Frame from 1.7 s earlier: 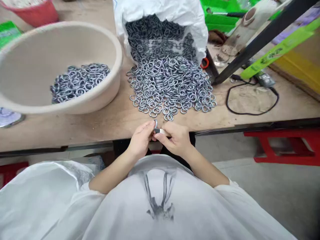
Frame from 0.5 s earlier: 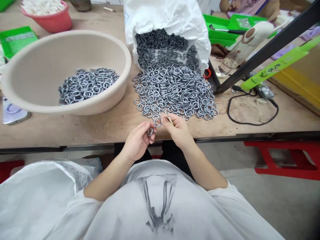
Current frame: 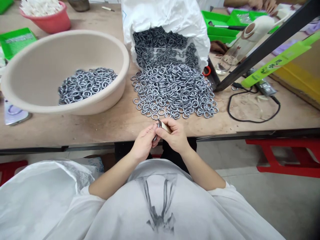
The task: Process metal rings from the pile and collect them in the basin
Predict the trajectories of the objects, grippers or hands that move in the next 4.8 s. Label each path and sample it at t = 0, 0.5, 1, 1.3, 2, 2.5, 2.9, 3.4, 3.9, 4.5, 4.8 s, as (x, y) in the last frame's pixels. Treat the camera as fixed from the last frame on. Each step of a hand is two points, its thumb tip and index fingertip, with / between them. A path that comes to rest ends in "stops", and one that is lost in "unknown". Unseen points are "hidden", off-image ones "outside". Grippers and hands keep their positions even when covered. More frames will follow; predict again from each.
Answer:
small knife with cream handle: (164, 127) (159, 131) (159, 133) (158, 134) (161, 133) (164, 117) (165, 123) (166, 126) (166, 122) (166, 118) (162, 128)
bunch of metal rings: (155, 137) (155, 129) (155, 130) (155, 130) (143, 131) (136, 132) (157, 133) (154, 134) (159, 142) (144, 135) (152, 135)
silver metal ring: hidden hidden hidden hidden (155, 117) (155, 120) (158, 126) hidden hidden hidden hidden
left hand: (160, 124)/(158, 134) (158, 123)/(153, 133) (157, 125)/(153, 134) (157, 125)/(153, 134) (157, 131)/(154, 142) (139, 123)/(142, 121) (160, 123)/(158, 129) (159, 125)/(156, 135) (162, 133)/(158, 145) (147, 123)/(150, 127) (153, 125)/(155, 136)
right hand: (155, 130)/(156, 127) (155, 135)/(162, 141) (154, 136)/(166, 143) (154, 137)/(164, 143) (155, 134)/(157, 131) (157, 117)/(158, 122) (158, 122)/(158, 123) (164, 127)/(162, 133) (164, 124)/(166, 133) (156, 118)/(158, 125) (154, 129)/(156, 127)

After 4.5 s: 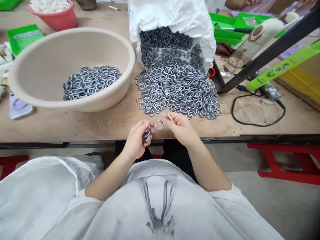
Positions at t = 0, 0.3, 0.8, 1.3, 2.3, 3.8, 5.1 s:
small knife with cream handle: (170, 117) (166, 128) (161, 135) (162, 108) (163, 128) (173, 117) (168, 124)
bunch of metal rings: (146, 134) (155, 135) (153, 136) (144, 134) (152, 139) (146, 135) (156, 143)
left hand: (150, 122)/(153, 126) (157, 124)/(157, 136) (155, 124)/(154, 135) (150, 123)/(153, 126) (157, 122)/(156, 132) (150, 120)/(152, 128) (160, 131)/(156, 144)
right hand: (160, 117)/(161, 125) (158, 128)/(159, 126) (156, 139)/(163, 145) (156, 112)/(159, 108) (153, 131)/(153, 125) (163, 117)/(164, 121) (167, 126)/(167, 134)

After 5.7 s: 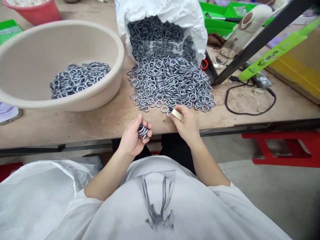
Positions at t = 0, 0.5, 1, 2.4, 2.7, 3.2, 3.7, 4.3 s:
small knife with cream handle: (175, 113) (165, 127) (168, 119) (159, 133) (159, 134) (171, 115) (165, 122) (165, 120)
bunch of metal rings: (143, 131) (154, 133) (150, 133) (149, 138) (149, 139) (146, 138) (153, 134) (153, 137)
silver metal ring: (170, 114) (158, 124) hidden hidden hidden hidden hidden hidden
silver metal ring: hidden hidden hidden (170, 114) (170, 114) (164, 124) (159, 134) (157, 129)
left hand: (145, 113)/(145, 125) (155, 120)/(157, 128) (156, 120)/(154, 130) (156, 125)/(152, 135) (156, 125)/(152, 135) (153, 127)/(153, 136) (160, 124)/(155, 129) (158, 124)/(156, 133)
right hand: (170, 115)/(171, 110) (154, 129)/(152, 119) (160, 122)/(159, 123) (152, 137)/(162, 141) (151, 137)/(162, 142) (166, 116)/(170, 117) (158, 120)/(158, 126) (162, 123)/(157, 124)

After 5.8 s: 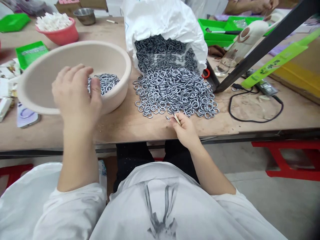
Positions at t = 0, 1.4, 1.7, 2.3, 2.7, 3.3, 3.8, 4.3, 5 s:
small knife with cream handle: (177, 119) (175, 119) (164, 113) (169, 125) (167, 128) (171, 121) (184, 122) (180, 121) (178, 125)
silver metal ring: (169, 118) (163, 140) (153, 129) (160, 131) (156, 129) (161, 135) (161, 129) (159, 126) (156, 123)
left hand: (104, 85)/(104, 76) (163, 133)/(160, 147) (156, 128)/(157, 126) (162, 125)/(160, 137) (158, 122)/(156, 135) (162, 129)/(157, 142) (162, 127)/(160, 136) (162, 128)/(156, 134) (161, 122)/(160, 127)
right hand: (169, 119)/(170, 123) (171, 118)/(174, 127) (162, 114)/(164, 113) (160, 128)/(159, 128) (163, 129)/(163, 134) (166, 124)/(167, 128) (176, 119)/(177, 124) (180, 122)/(180, 124) (176, 126)/(177, 126)

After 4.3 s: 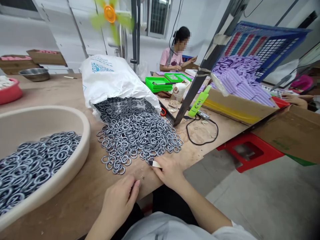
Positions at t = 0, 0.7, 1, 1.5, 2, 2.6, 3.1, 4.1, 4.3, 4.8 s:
small knife with cream handle: (155, 164) (155, 169) (154, 168) (155, 164) (156, 164) (155, 163) (177, 149) (154, 185) (152, 189) (150, 198)
silver metal ring: (134, 184) (131, 178) (131, 179) hidden hidden (53, 183) hidden hidden hidden hidden
silver metal ring: hidden hidden hidden hidden hidden hidden (128, 169) (140, 184) (142, 187) (143, 200)
left hand: (138, 182)/(133, 193) (136, 175)/(136, 180) (136, 176)/(135, 184) (140, 185)/(137, 193) (140, 191)/(135, 201) (53, 186)/(53, 179) (127, 174)/(125, 167) (149, 195)/(149, 190) (145, 195)/(145, 198) (142, 200)/(147, 209)
right hand: (155, 165)/(156, 167) (153, 171)/(154, 170) (153, 170)/(153, 169) (156, 166)/(154, 165) (155, 166)/(154, 164) (154, 165)/(155, 165) (178, 133)/(173, 139) (144, 189)/(146, 183) (141, 196)/(138, 186) (143, 207)/(137, 197)

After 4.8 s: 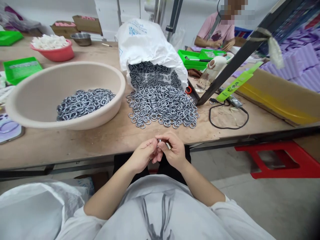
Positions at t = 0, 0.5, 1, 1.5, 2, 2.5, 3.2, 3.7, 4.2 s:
small knife with cream handle: (165, 142) (161, 132) (155, 140) (155, 144) (154, 146) (163, 135) (158, 136) (164, 128) (165, 127)
silver metal ring: (158, 142) (150, 136) (149, 138) (152, 141) (153, 143) (147, 138) (150, 140) (153, 144) (145, 139)
left hand: (159, 140)/(159, 151) (152, 133)/(151, 144) (150, 135)/(149, 146) (153, 139)/(150, 150) (153, 140)/(150, 151) (150, 135)/(151, 142) (151, 136)/(150, 148) (155, 141)/(156, 153) (147, 132)/(149, 136)
right hand: (159, 145)/(154, 140) (161, 135)/(158, 139) (154, 141)/(159, 150) (153, 145)/(156, 154) (153, 147)/(158, 156) (157, 137)/(159, 135) (155, 138)/(159, 145) (158, 129)/(161, 131) (156, 128)/(156, 129)

